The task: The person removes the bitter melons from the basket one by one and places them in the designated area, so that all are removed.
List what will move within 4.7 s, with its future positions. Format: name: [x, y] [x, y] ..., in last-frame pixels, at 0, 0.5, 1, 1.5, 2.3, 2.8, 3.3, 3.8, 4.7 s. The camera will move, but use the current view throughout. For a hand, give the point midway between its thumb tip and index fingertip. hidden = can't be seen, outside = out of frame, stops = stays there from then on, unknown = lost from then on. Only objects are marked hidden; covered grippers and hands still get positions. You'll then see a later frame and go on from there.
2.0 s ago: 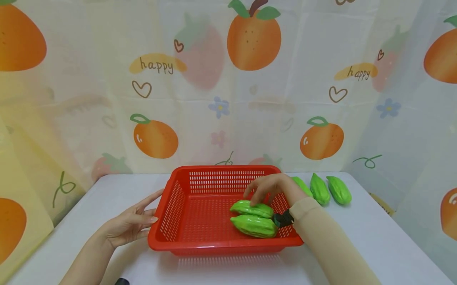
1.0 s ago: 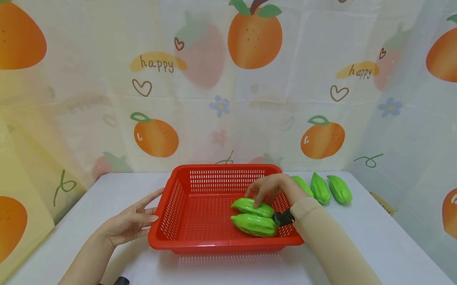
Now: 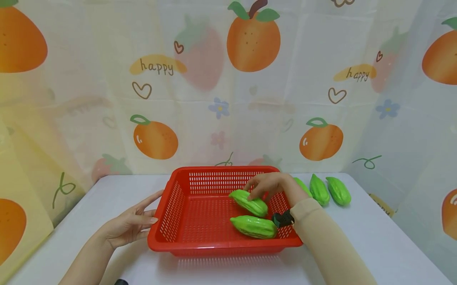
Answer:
green bitter melon: [249, 203] [248, 199] [247, 193] [249, 186] [256, 180] [267, 181] [280, 181] [294, 183] [318, 195]
right hand: [242, 196] [239, 192] [240, 185] [242, 177] [249, 169] [258, 167] [272, 167] [285, 169] [310, 182]

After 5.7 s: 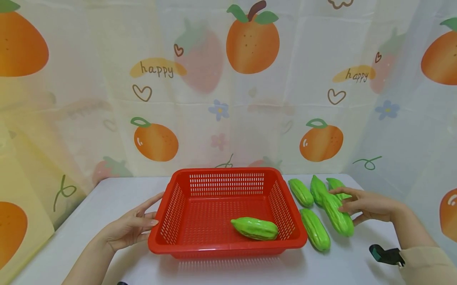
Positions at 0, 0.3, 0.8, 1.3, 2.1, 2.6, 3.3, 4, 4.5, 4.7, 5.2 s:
green bitter melon: [337, 214] [339, 220] [340, 229] [341, 229] [337, 230] stops
right hand: [329, 200] [330, 205] [330, 213] [331, 215] [331, 215] [333, 212] [328, 200] [313, 188] [294, 184] [286, 185] [269, 190]

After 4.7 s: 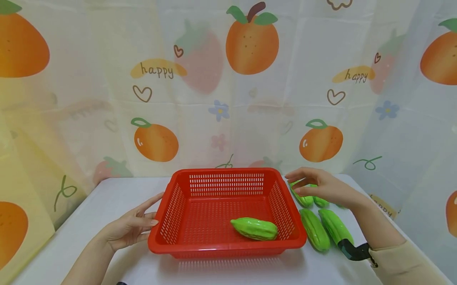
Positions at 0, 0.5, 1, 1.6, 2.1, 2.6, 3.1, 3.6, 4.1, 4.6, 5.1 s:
green bitter melon: [255, 229] [255, 229] [255, 229] [255, 229] [255, 229] [255, 229] [255, 228] [255, 228] [253, 226] [251, 221] [248, 214]
right hand: [285, 186] [269, 190] [255, 195] [241, 202] [239, 209] [240, 216] [241, 221] [243, 224] [242, 221] [239, 214] [238, 206]

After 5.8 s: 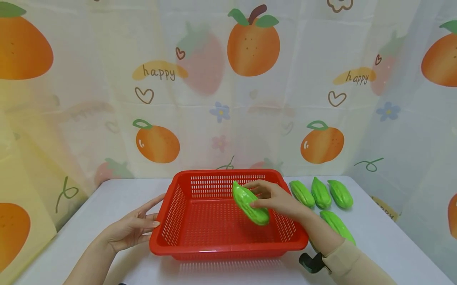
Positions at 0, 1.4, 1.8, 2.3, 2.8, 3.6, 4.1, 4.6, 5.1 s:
green bitter melon: [251, 204] [277, 191] [284, 191] [298, 191] [313, 192] [338, 193] [352, 204] [358, 215] [360, 222]
right hand: [242, 195] [270, 181] [277, 180] [292, 179] [306, 179] [331, 182] [343, 192] [349, 203] unknown

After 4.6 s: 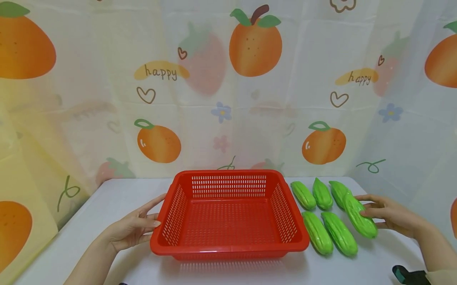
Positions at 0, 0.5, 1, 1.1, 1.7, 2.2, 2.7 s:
green bitter melon: [360, 216] [362, 224] [364, 231] [364, 232] [366, 234] stops

